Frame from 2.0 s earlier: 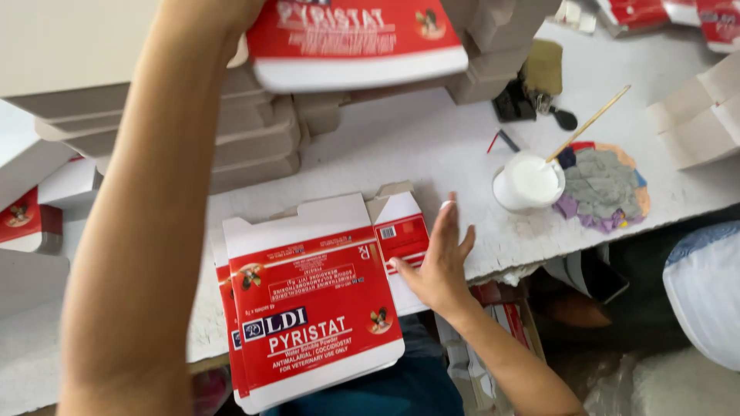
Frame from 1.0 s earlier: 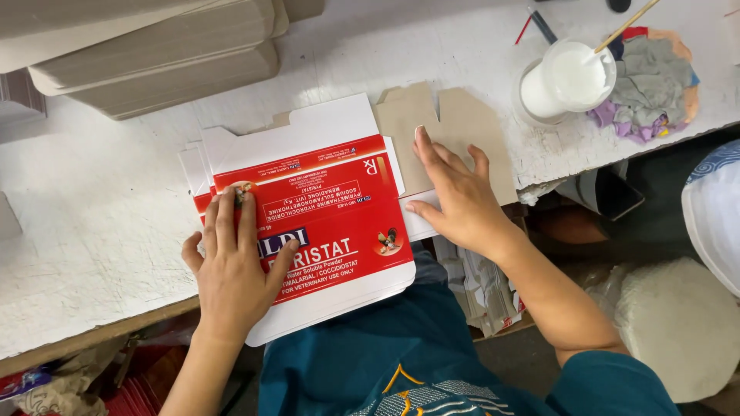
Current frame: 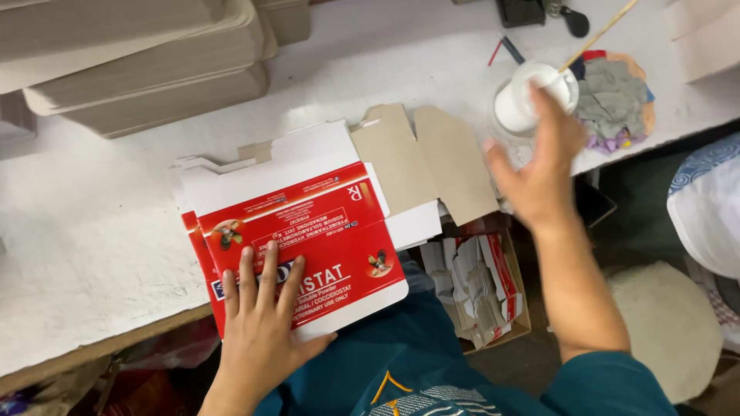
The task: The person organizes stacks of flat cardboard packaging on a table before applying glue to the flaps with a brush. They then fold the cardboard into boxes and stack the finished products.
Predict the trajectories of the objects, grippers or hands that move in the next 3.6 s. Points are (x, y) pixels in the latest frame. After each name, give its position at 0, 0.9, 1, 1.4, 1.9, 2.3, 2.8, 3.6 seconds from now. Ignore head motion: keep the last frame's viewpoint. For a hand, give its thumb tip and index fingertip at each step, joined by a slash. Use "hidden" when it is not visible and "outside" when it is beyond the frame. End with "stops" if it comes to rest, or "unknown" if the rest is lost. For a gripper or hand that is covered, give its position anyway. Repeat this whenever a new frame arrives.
left hand: (330, 336)/(299, 255) (334, 323)/(297, 262) (332, 323)/(296, 262) (334, 330)/(298, 264) (337, 332)/(299, 268) (336, 331)/(299, 265) (280, 273)/(233, 230) (272, 267)/(231, 226)
right hand: (480, 153)/(518, 96) (528, 120)/(551, 91) (537, 120)/(554, 93) (428, 172)/(413, 156) (391, 172)/(377, 165) (412, 205)/(393, 203) (467, 166)/(473, 119) (388, 192)/(394, 143)

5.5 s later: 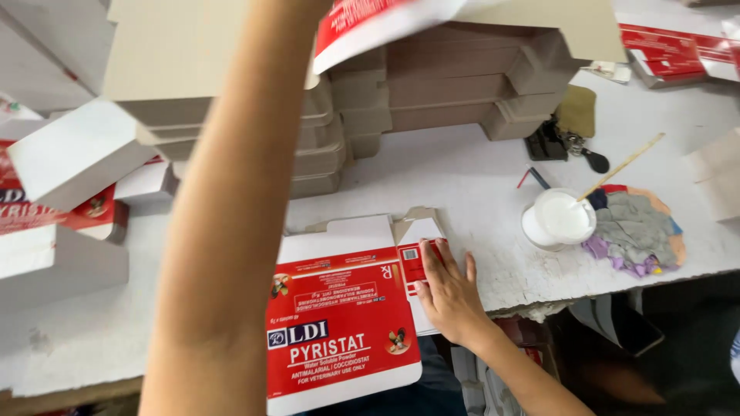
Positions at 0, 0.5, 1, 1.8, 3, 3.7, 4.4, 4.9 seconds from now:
red and white Pyristat carton: hidden (405, 57) (344, 316) (347, 304) (349, 302) (347, 301) (336, 302) (339, 299)
right hand: (417, 280)/(425, 238) (431, 293)/(457, 243) (431, 292)/(466, 255) (429, 289)/(447, 236) (429, 273)/(410, 252) (441, 302)/(416, 296) (447, 281)/(457, 228) (415, 281)/(422, 240)

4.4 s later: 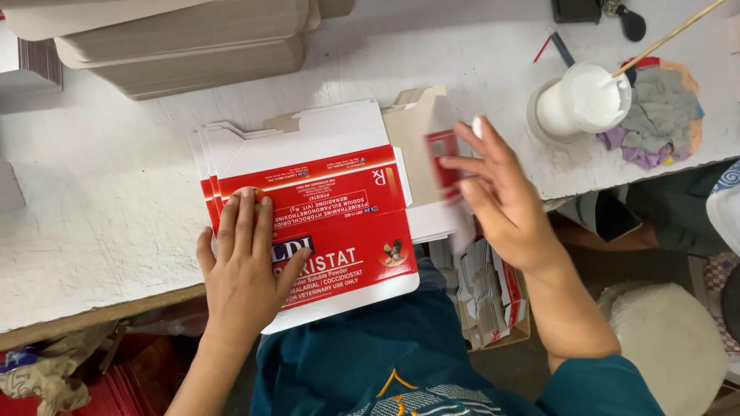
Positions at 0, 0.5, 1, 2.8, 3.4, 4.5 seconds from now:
red and white Pyristat carton: (321, 214) (324, 210) (323, 215) (325, 233) hidden hidden
red and white Pyristat carton: hidden hidden hidden outside (327, 218) (323, 214)
left hand: (306, 252)/(263, 201) (305, 251)/(262, 202) (383, 163)/(357, 149) outside (274, 241)/(252, 194) (340, 324)/(321, 240)
right hand: (458, 186)/(479, 117) (413, 187)/(426, 136) (407, 193)/(423, 140) (425, 203)/(464, 140) (435, 204)/(456, 144) (435, 201)/(445, 133)

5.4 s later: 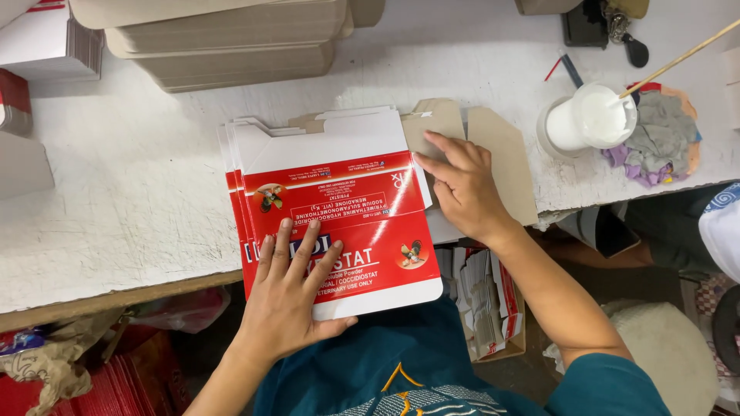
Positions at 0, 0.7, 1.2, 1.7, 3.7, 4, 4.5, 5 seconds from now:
red and white Pyristat carton: hidden hidden hidden hidden hidden outside (342, 212) (342, 212)
left hand: (358, 320)/(335, 244) (329, 271)/(294, 211) (318, 262)/(279, 202) (319, 260)/(280, 203) unknown
right hand: (441, 179)/(415, 158) (510, 179)/(535, 134) (424, 194)/(439, 144) (424, 190)/(437, 143) (439, 197)/(452, 144) (439, 199)/(483, 147) (433, 203)/(455, 138) (430, 215)/(448, 144)

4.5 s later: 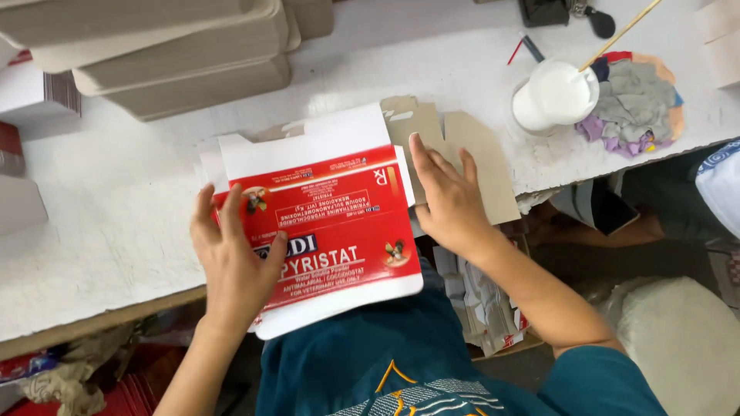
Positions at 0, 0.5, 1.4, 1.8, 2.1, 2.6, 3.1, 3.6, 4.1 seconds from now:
left hand: (279, 238)/(246, 192) (294, 248)/(261, 204) (343, 324)/(321, 242) (342, 316)/(313, 245) (329, 313)/(304, 246) (333, 321)/(304, 250) (336, 321)/(307, 250) (299, 272)/(265, 222) (288, 260)/(256, 215)
right hand: (417, 200)/(427, 135) (414, 213)/(421, 141) (534, 133)/(566, 100) (544, 128)/(567, 102) (559, 139)/(553, 122) (404, 168)/(390, 157) (414, 186)/(399, 178) (486, 158)/(498, 117) (402, 185)/(408, 135)

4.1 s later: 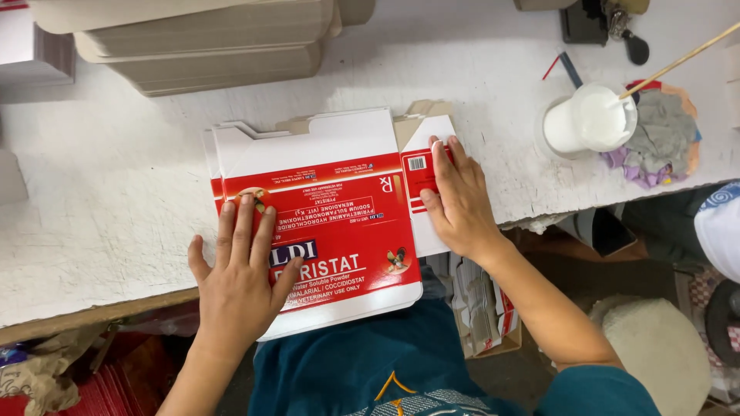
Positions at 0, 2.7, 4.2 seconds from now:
right hand: (424, 193)/(439, 142) (433, 203)/(515, 150) (519, 185)/(563, 127)

